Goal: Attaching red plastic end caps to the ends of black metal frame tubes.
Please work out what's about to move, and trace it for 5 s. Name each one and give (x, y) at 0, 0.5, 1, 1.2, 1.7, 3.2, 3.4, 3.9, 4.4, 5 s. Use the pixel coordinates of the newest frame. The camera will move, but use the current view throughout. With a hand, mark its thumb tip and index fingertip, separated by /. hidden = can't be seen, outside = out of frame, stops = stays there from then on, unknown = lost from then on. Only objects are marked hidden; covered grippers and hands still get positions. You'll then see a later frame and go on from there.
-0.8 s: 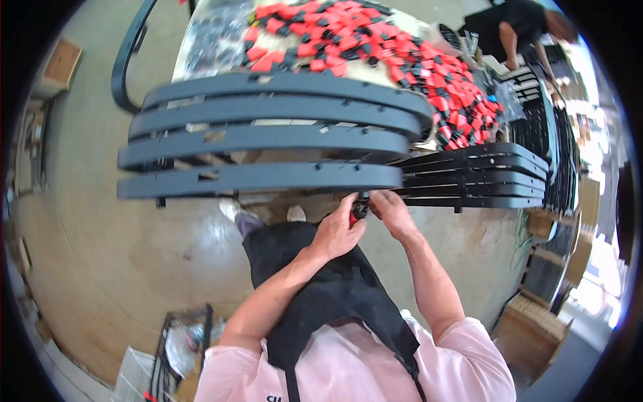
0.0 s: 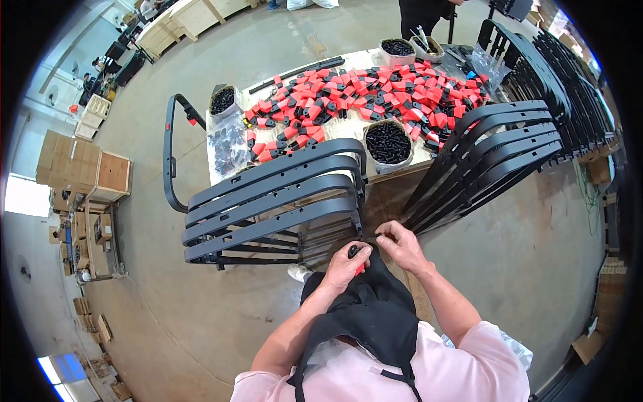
red and black plastic end cap: (357, 260) (355, 268) (347, 268) (346, 270) (339, 273) (318, 250) stops
left hand: (368, 249)/(369, 251) (365, 254)/(367, 255) (358, 259)/(361, 261) (357, 261)/(359, 262) (349, 261)/(352, 263) (295, 218)/(315, 219) (294, 217)/(312, 216) (297, 217)/(315, 219) stops
right hand: (380, 240)/(380, 232) (372, 261)/(374, 255) (361, 268)/(366, 260) (357, 268)/(362, 261) (351, 270)/(355, 264) (358, 229)/(359, 232) (360, 226)/(362, 234) (361, 223)/(364, 234) (363, 221)/(359, 239) (359, 221)/(368, 235)

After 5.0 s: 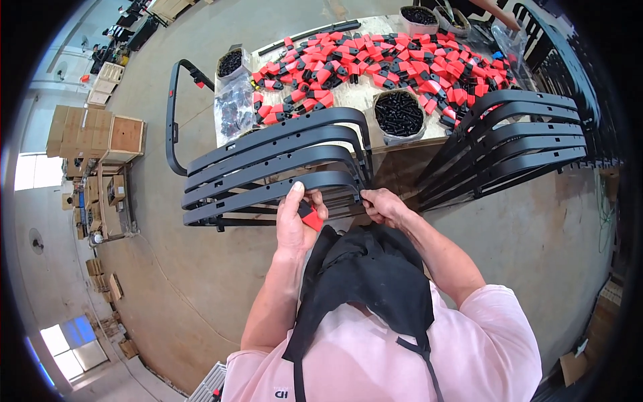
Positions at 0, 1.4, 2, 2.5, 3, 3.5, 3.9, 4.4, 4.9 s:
red and black plastic end cap: (309, 216) (330, 211) (336, 208) (333, 211) (337, 209) (346, 205) (346, 205) (340, 216) (377, 217)
left hand: (296, 185)/(312, 189) (306, 183)/(321, 183) (308, 180)/(325, 186) (309, 185)/(322, 185) (307, 181)/(325, 187) (311, 180)/(326, 183) (311, 180)/(326, 183) (319, 198)/(333, 196) (366, 205)/(372, 201)
right hand: (362, 192)/(369, 207) (369, 191)/(375, 205) (369, 188)/(377, 201) (368, 191)/(374, 204) (370, 190)/(377, 203) (373, 187)/(382, 203) (372, 193)/(374, 196) (388, 188)/(387, 189) (372, 230)/(377, 208)

